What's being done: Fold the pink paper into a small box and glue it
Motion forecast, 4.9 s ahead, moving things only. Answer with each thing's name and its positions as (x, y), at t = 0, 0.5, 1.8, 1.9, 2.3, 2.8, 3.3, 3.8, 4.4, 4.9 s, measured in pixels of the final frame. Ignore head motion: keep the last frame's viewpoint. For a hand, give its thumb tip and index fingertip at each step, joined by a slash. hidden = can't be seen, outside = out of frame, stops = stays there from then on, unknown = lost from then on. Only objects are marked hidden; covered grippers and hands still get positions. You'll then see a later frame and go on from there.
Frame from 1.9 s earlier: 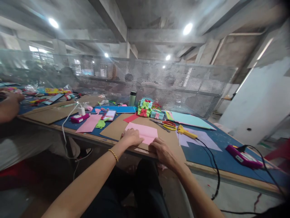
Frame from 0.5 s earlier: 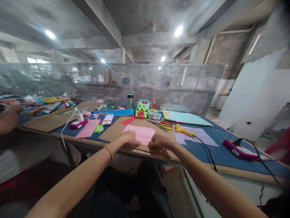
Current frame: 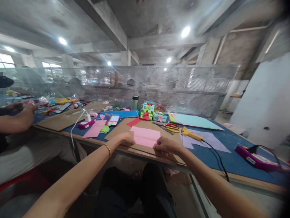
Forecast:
creased pink paper sheet: (145, 137) (143, 137) (142, 135) (142, 135) (141, 135) (143, 135) (144, 136) (146, 136) (152, 144) (146, 141)
right hand: (155, 149)/(160, 152) (155, 148)/(160, 151) (157, 144)/(160, 146) (161, 144)/(164, 147) (149, 143)/(149, 143) (155, 148)/(155, 142) (151, 149)/(150, 143) (157, 142)/(160, 144) (156, 160)/(154, 151) (145, 154)/(145, 152)

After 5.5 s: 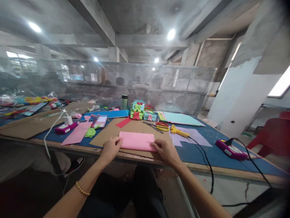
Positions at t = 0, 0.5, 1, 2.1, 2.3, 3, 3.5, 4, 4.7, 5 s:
left hand: (121, 140)/(122, 143) (122, 141)/(121, 142) (120, 141)/(121, 136) (118, 142)/(118, 135) (117, 143)/(117, 136) (117, 143)/(118, 139) (117, 143)/(121, 143) (130, 143)/(123, 143) (134, 146)/(139, 144) (132, 145)/(139, 141)
right hand: (152, 143)/(155, 150) (154, 145)/(155, 145) (154, 145)/(157, 142) (154, 144)/(157, 142) (154, 143)/(157, 141) (154, 144)/(157, 141) (154, 143)/(157, 141) (154, 144)/(157, 142) (153, 144)/(154, 141) (152, 144)/(150, 144)

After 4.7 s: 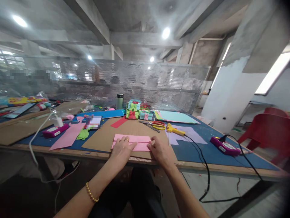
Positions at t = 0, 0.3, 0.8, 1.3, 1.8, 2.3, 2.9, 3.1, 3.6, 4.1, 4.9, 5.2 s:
left hand: (129, 147)/(136, 144) (128, 146)/(135, 142) (129, 146)/(134, 145) (134, 154)/(133, 145) (139, 157)/(132, 144) (141, 161)/(135, 143) (141, 160)/(134, 142) (141, 160)/(135, 142) (141, 160)/(135, 143) (141, 162)/(136, 145) (139, 161)/(136, 145) (140, 164)/(136, 145)
right hand: (150, 144)/(150, 140) (149, 143)/(147, 144) (150, 144)/(148, 143) (150, 144)/(148, 143) (150, 143)/(149, 143) (149, 144)/(148, 143) (150, 143)/(149, 143) (149, 143)/(149, 143) (150, 143)/(149, 143) (153, 143)/(151, 142) (142, 155)/(142, 157) (155, 151)/(156, 156)

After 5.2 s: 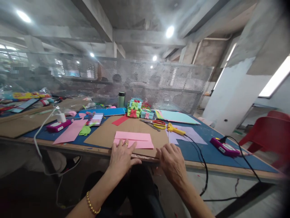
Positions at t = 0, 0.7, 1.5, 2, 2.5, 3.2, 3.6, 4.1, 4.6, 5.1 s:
left hand: (141, 160)/(137, 142) (139, 147)/(136, 140) (135, 150)/(134, 148) (117, 149)/(116, 150) (105, 141)/(105, 142) (108, 158)/(106, 141) (112, 158)/(107, 141) (141, 165)/(139, 149) (142, 167)/(139, 149) (146, 168)/(144, 148)
right hand: (156, 149)/(157, 153) (146, 151)/(144, 155) (146, 151)/(144, 153) (146, 151)/(144, 151) (146, 151)/(144, 151) (148, 153)/(145, 152) (148, 154)/(146, 153) (145, 157)/(146, 156) (150, 152)/(148, 147) (145, 157)/(146, 155)

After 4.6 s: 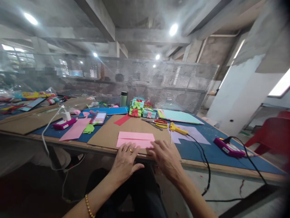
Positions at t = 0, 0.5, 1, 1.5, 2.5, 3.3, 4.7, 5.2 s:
left hand: (143, 166)/(141, 147) (147, 167)/(146, 147) (134, 153)/(136, 152) (123, 142)/(122, 143) (133, 146)/(126, 146) (132, 140)/(133, 133) (135, 134)/(136, 136) (121, 135)/(128, 129)
right hand: (152, 151)/(150, 146) (147, 156)/(147, 154) (150, 153)/(147, 150) (148, 148)/(150, 154) (147, 142)/(149, 145) (142, 143)/(142, 143) (141, 143)/(139, 140) (151, 142)/(151, 144)

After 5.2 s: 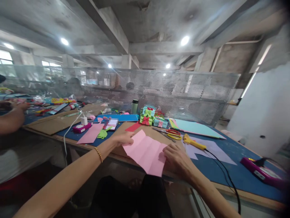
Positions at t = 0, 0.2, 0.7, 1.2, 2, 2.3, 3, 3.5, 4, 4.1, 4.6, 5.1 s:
creased pink paper sheet: (146, 152) (146, 151) (145, 150) (149, 148) stops
left hand: (132, 144)/(139, 138) (132, 147)/(139, 138) (126, 149)/(134, 151) (135, 151)/(136, 152) (136, 142)/(133, 135) (136, 140)/(136, 134) (135, 140)/(135, 133) (135, 140)/(134, 133) (135, 140)/(135, 133) (135, 140)/(134, 134) (134, 140)/(130, 137) (134, 140)/(130, 137)
right hand: (163, 155)/(163, 157) (160, 162)/(153, 156) (161, 163)/(157, 160) (165, 156)/(162, 160) (164, 147)/(166, 153) (165, 147)/(166, 151) (165, 147)/(167, 149) stops

